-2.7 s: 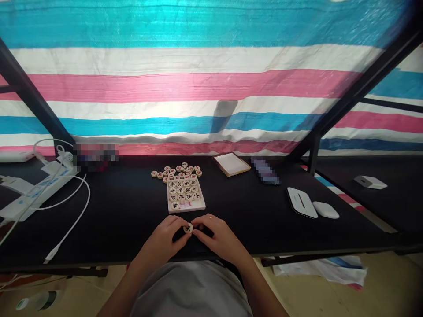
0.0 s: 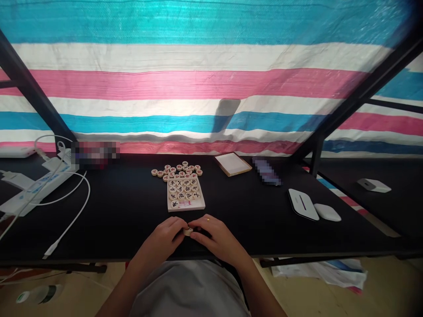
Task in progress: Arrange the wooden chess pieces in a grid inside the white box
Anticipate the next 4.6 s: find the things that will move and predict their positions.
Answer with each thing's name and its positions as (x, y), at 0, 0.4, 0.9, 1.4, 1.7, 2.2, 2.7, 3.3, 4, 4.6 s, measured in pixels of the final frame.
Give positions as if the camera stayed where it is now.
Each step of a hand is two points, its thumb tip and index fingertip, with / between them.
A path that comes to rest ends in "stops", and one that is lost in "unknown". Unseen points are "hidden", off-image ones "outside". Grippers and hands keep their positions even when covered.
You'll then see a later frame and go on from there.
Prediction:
left hand: (182, 232)/(188, 232) (185, 233)/(192, 231) (186, 230)/(192, 221) (187, 231)/(190, 226) (186, 231)/(188, 225) (190, 233)/(192, 227) (189, 232)/(191, 230) (187, 238)/(190, 235) (187, 234)/(193, 237) (189, 234)/(193, 223)
right hand: (191, 234)/(187, 228) (189, 234)/(189, 231) (193, 231)/(187, 218) (194, 231)/(187, 222) (195, 230)/(188, 220) (196, 230)/(196, 231) (196, 231)/(195, 231) (199, 234)/(191, 232) (193, 238)/(190, 232) (195, 233)/(189, 222)

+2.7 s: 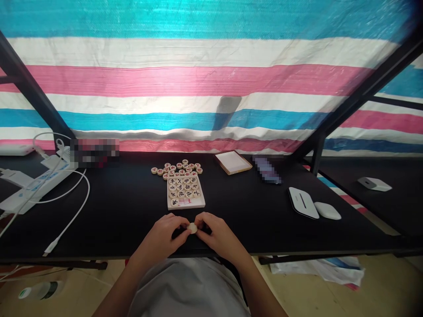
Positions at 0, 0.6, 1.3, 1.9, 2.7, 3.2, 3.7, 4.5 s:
round wooden chess piece with black character: (192, 228) (190, 231) (192, 229) (191, 225) (186, 201) (183, 201) stops
left hand: (189, 230)/(191, 228) (187, 236)/(190, 233) (187, 233)/(193, 235) (189, 232)/(193, 222) (181, 208)/(184, 208) (182, 210)/(185, 207) (177, 210)/(181, 205) (175, 165)/(178, 166)
right hand: (196, 229)/(195, 229) (199, 232)/(192, 230) (193, 236)/(190, 230) (195, 231)/(189, 220) stops

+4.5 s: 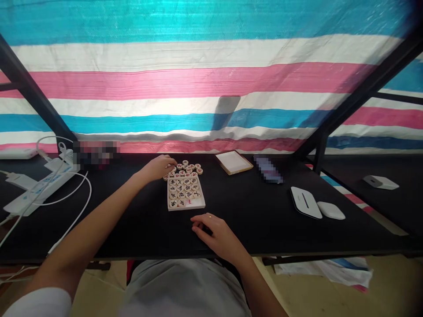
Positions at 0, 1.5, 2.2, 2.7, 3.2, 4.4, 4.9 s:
round wooden chess piece with black character: (185, 163) (190, 225) stops
left hand: (175, 166)/(178, 167) (190, 231)/(193, 228) (190, 229)/(192, 221) (187, 227)/(192, 220) (187, 230)/(197, 220) (190, 228)/(190, 229) (192, 230)/(187, 234)

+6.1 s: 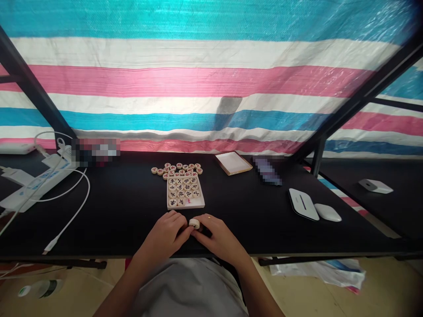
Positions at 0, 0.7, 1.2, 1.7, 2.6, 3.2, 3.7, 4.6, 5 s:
round wooden chess piece with black character: (194, 224) (193, 224) (192, 220) (192, 221) (193, 223) (194, 221) (194, 221) (196, 200) (189, 201)
left hand: (190, 227)/(187, 234) (189, 226)/(188, 233) (189, 224)/(193, 222) (188, 227)/(195, 221) (188, 226)/(193, 223) (188, 226)/(196, 217) (188, 226)/(192, 224) (176, 213)/(179, 204) (177, 214)/(180, 206)
right hand: (192, 230)/(192, 230) (192, 231)/(191, 220) (192, 227)/(189, 215) (192, 227)/(192, 222) (197, 225)/(192, 220) (194, 228)/(191, 217) (194, 228)/(191, 216) (196, 205)/(194, 200) (192, 209)/(189, 205)

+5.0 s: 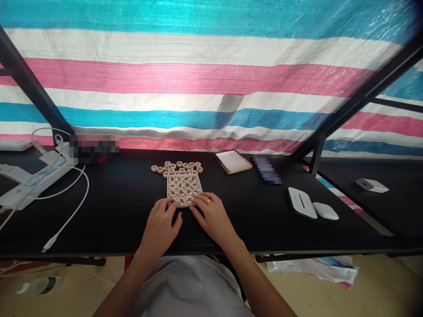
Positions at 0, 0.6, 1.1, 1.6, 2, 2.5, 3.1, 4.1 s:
round wooden chess piece with black character: (185, 165) (185, 165) (186, 164) (189, 157) (186, 215) (186, 217) (189, 222) (194, 220)
left hand: (177, 213)/(180, 204) (177, 197)/(179, 195) (186, 165)/(189, 165) (191, 160)/(192, 158) (184, 217)/(194, 210) (186, 221)/(192, 213) (186, 227)/(197, 219) (187, 224)/(194, 221)
right hand: (192, 207)/(189, 203) (202, 213)/(200, 217) (194, 221)/(190, 210) (192, 223)/(188, 210) (192, 224)/(188, 209) (192, 225)/(190, 219) (192, 225)/(191, 224) (193, 225)/(193, 221)

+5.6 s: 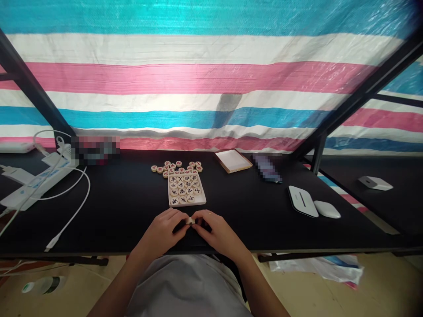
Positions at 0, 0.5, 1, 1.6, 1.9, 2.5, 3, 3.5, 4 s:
round wooden chess piece with black character: (190, 221) (190, 220) (189, 221) (197, 194) (199, 199) stops
round wooden chess piece with red character: (154, 168) (154, 168) (154, 168) (154, 168) (154, 168) (154, 168) (153, 167) (169, 208) (187, 229)
left hand: (186, 225)/(190, 223) (187, 224)/(189, 223) (187, 227)/(191, 220) (196, 196)/(196, 193) (198, 198)/(202, 196) (194, 195)/(194, 189) (156, 172)/(157, 166) (167, 211)/(168, 209) (187, 233)/(192, 231)
right hand: (195, 226)/(191, 222) (193, 229)/(192, 221) (193, 227)/(188, 219) (209, 205)/(207, 211) (207, 207)/(204, 212) (203, 211)/(200, 213) (201, 212)/(197, 214) (198, 217)/(194, 216) (193, 225)/(196, 232)

